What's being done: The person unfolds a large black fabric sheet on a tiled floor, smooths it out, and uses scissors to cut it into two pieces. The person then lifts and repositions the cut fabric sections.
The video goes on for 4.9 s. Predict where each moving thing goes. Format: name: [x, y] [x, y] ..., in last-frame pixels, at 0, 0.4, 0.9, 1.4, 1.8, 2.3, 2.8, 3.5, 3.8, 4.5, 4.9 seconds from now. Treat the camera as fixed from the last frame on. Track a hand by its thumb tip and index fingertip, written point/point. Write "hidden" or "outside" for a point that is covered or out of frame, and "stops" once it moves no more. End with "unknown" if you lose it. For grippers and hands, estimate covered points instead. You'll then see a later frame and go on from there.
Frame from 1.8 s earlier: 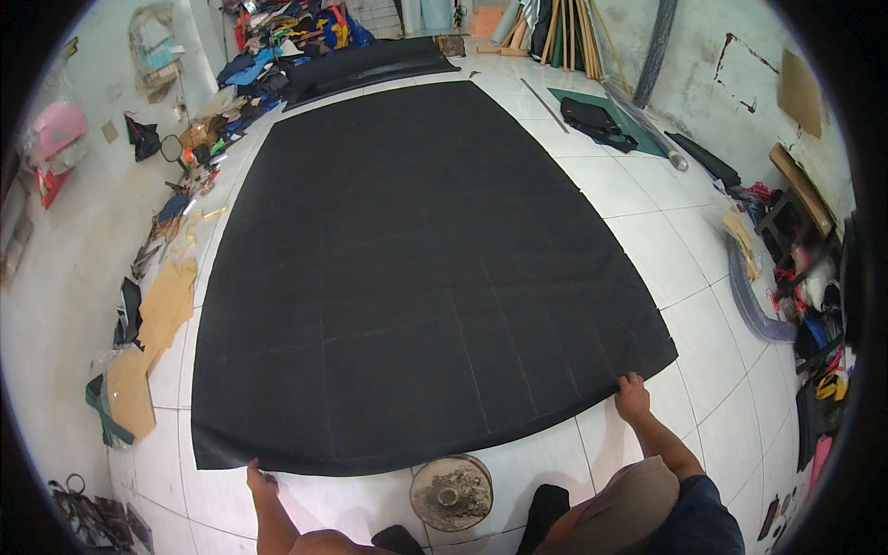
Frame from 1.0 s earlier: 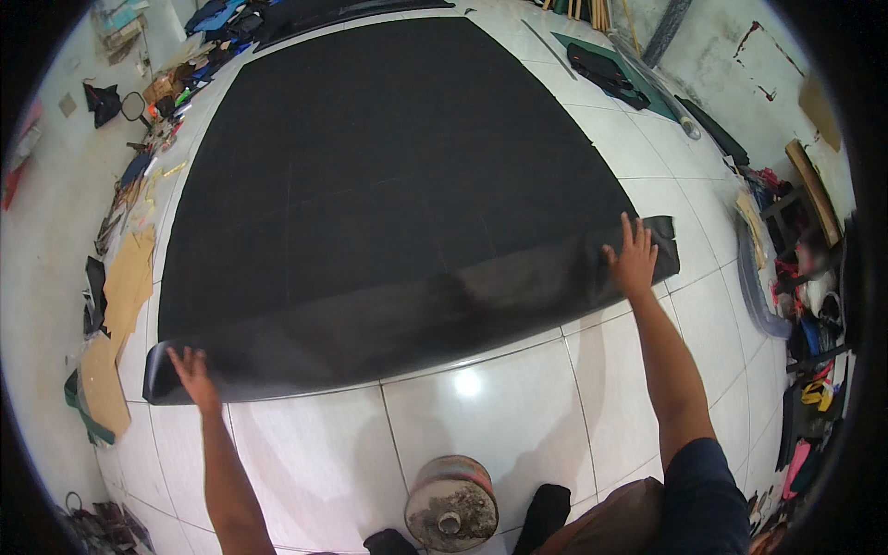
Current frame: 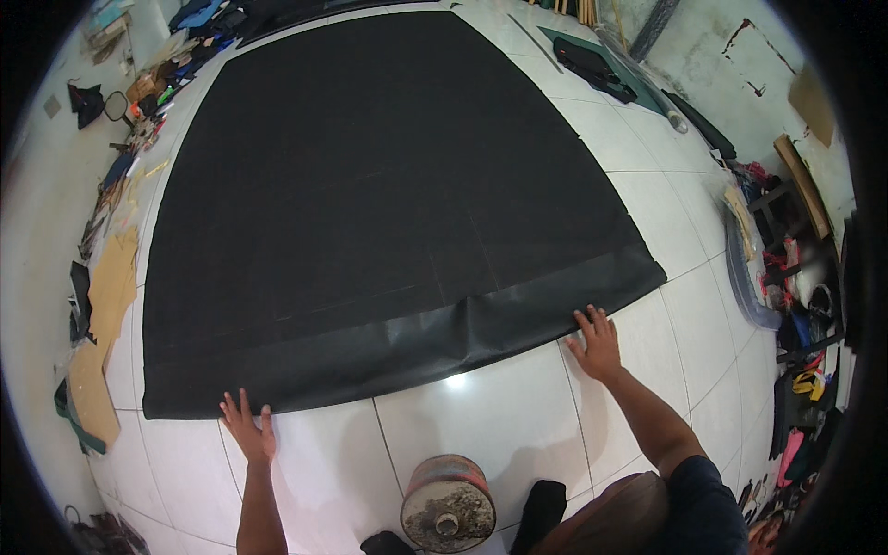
black fabric sheet: [382, 208] [381, 219] [409, 240] [395, 228] [401, 228] [377, 199] [367, 195] [371, 230] [381, 231] [382, 194] [371, 197]
left hand: [265, 406]/[238, 391] [265, 392]/[237, 374] [211, 389]/[219, 391] [219, 442]/[217, 441] [167, 390]/[165, 392] [290, 386]/[259, 359] [258, 360]/[230, 347] [220, 445]/[223, 442] [176, 428]/[163, 426] [273, 364]/[254, 342] [207, 369]/[214, 378]
right hand: [570, 338]/[583, 310] [559, 327]/[572, 297] [619, 294]/[611, 305] [641, 340]/[639, 343] [676, 259]/[680, 259] [555, 330]/[559, 293] [552, 293]/[567, 273] [625, 339]/[616, 337] [673, 283]/[675, 284] [550, 320]/[555, 283] [581, 279]/[581, 293]

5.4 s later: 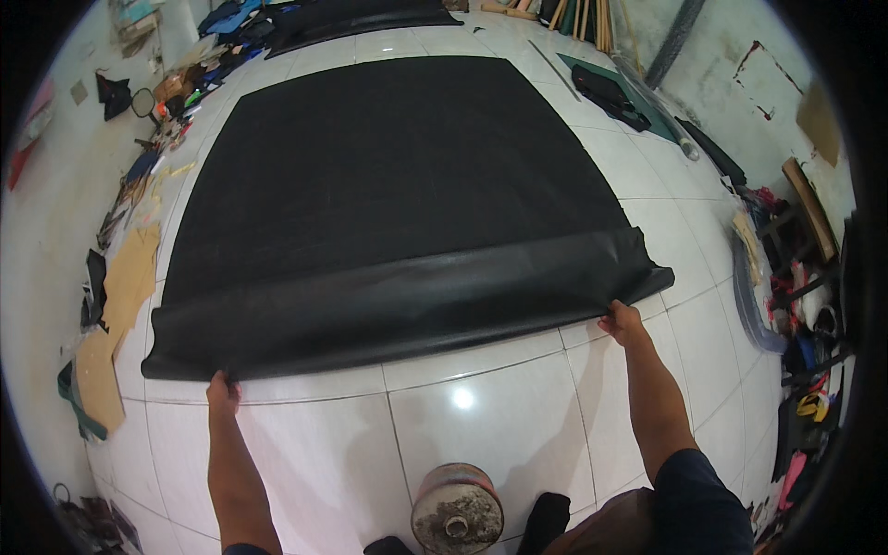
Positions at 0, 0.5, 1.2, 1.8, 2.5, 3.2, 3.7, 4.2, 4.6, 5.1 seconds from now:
black fabric sheet: [395, 215] [413, 271] [411, 279] [415, 287] [411, 280] [419, 319] [422, 331] [420, 334] [442, 328] [482, 305]
left hand: [220, 370]/[225, 373] [198, 449]/[185, 441] [252, 465]/[230, 470] [187, 446]/[187, 448] [232, 411]/[244, 419] [172, 372]/[160, 371] [231, 420]/[240, 425] [156, 372]/[160, 372] [364, 369]/[344, 317] [386, 287]/[369, 260]
right hand: [612, 300]/[608, 304] [684, 345]/[684, 345] [631, 379]/[629, 392] [685, 301]/[688, 295] [609, 332]/[604, 341] [648, 262]/[672, 258] [612, 365]/[610, 374] [652, 266]/[663, 264] [563, 369]/[572, 349] [574, 405]/[582, 383]

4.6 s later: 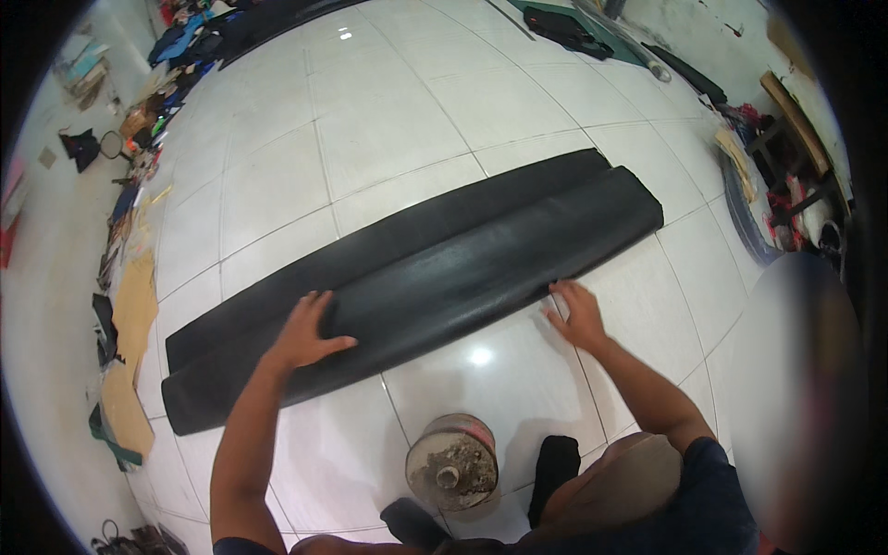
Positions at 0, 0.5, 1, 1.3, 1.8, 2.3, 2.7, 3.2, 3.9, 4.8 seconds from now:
black fabric sheet: [413, 284] [459, 257] [485, 258] [422, 137] hidden hidden [843, 264] [770, 110] [662, 15] outside
left hand: [345, 339]/[319, 294] [358, 258]/[338, 236] [350, 288]/[333, 299] [248, 82]/[247, 110] unknown
right hand: [546, 306]/[552, 284] [565, 341]/[569, 318] [641, 459]/[648, 447] outside unknown

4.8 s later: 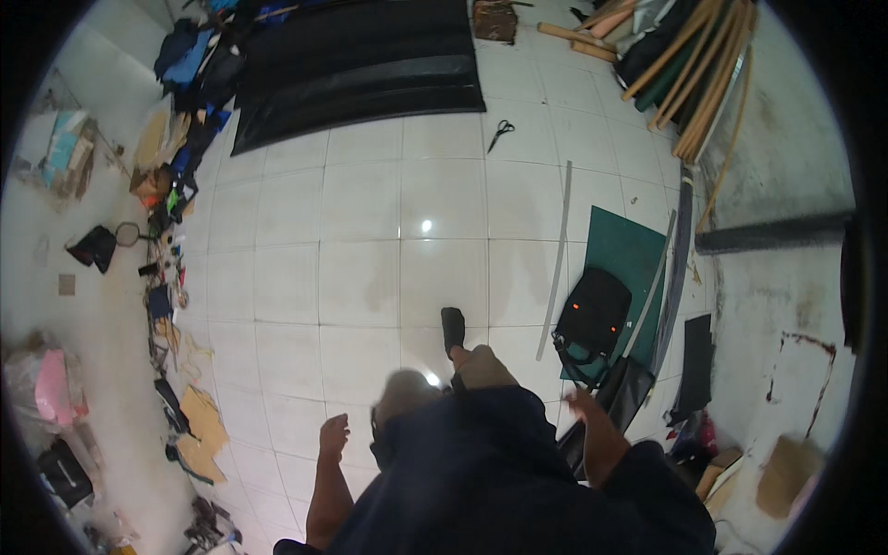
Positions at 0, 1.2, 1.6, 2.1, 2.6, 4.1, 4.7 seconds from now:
long black fabric sheet: [358, 69] [358, 69] [340, 81] [332, 62] [303, 52] [190, 288] [215, 372]
left hand: [326, 422]/[328, 423] [260, 173]/[260, 184] [260, 134]/[260, 141] [284, 92]/[267, 112] [208, 152]/[212, 149] [177, 351]/[189, 350] [199, 441]/[207, 438]
right hand: [539, 394]/[544, 398] [385, 117]/[391, 118] [390, 75]/[389, 69] [339, 95]/[346, 96] [354, 121]/[356, 118] [413, 374]/[428, 361] [389, 468]/[405, 456]

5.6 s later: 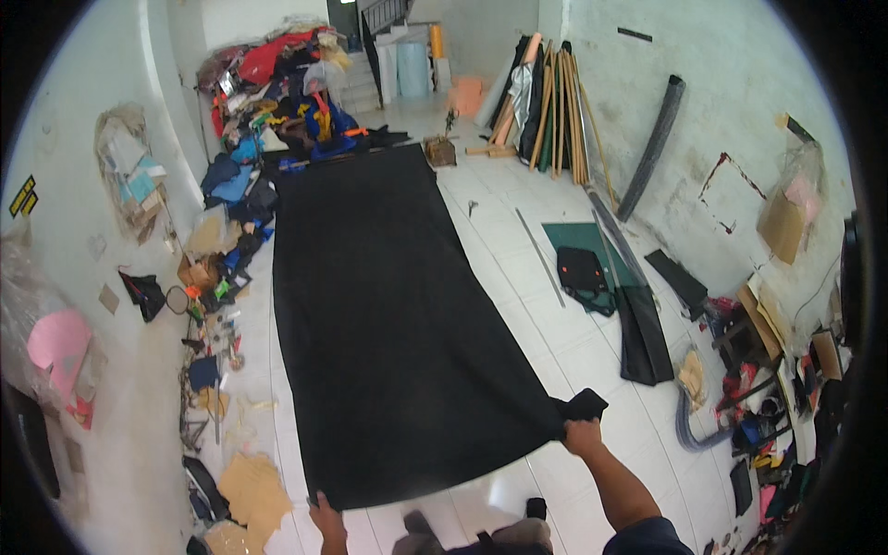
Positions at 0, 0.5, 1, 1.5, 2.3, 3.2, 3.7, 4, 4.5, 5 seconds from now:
long black fabric sheet: [388, 333] [438, 385] [425, 437] [425, 437] [451, 456] [452, 444] [444, 456] [434, 460] [423, 469] [389, 427]
left hand: [316, 487]/[320, 484] outside outside outside outside [389, 549]/outside [384, 544]/[369, 546] [383, 546]/[369, 549] outside outside
right hand: [563, 437]/[568, 431] [561, 500]/[561, 499] outside outside [542, 496]/[540, 491] [564, 487]/[562, 481] [566, 492]/[562, 484] [566, 487]/[564, 484] [570, 491]/[567, 483] [536, 499]/[536, 492]

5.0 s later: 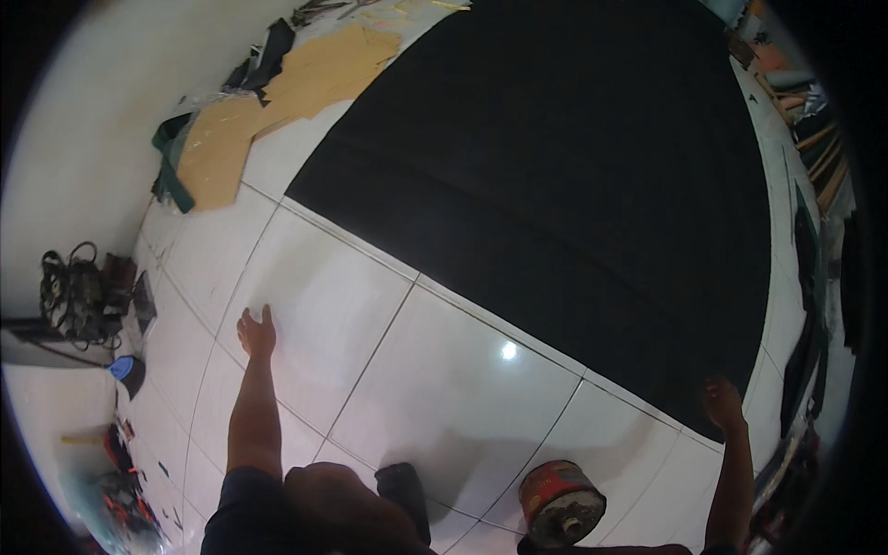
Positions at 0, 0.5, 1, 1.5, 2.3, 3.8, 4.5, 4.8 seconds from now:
plastic-wrapped tan patterns: [218, 153] [218, 153] [218, 153] [218, 153] [229, 151] [192, 149] stops
pile of tan paper patterns: [326, 74] [326, 74] [326, 74] [326, 74] [326, 74] [334, 78] [309, 63] [328, 77]
left hand: [272, 309]/[249, 309] [290, 305]/[262, 307] [298, 315]/[267, 312] [310, 329]/[277, 325] [218, 194]/[216, 201] [262, 180]/[244, 186] stops
right hand: [706, 395]/[710, 386] [571, 278]/[578, 261] [327, 209]/[324, 192] [300, 168]/[297, 153] [302, 173]/[301, 158] [331, 118]/[356, 101] [307, 76]/[322, 66] [383, 38]/[415, 34]

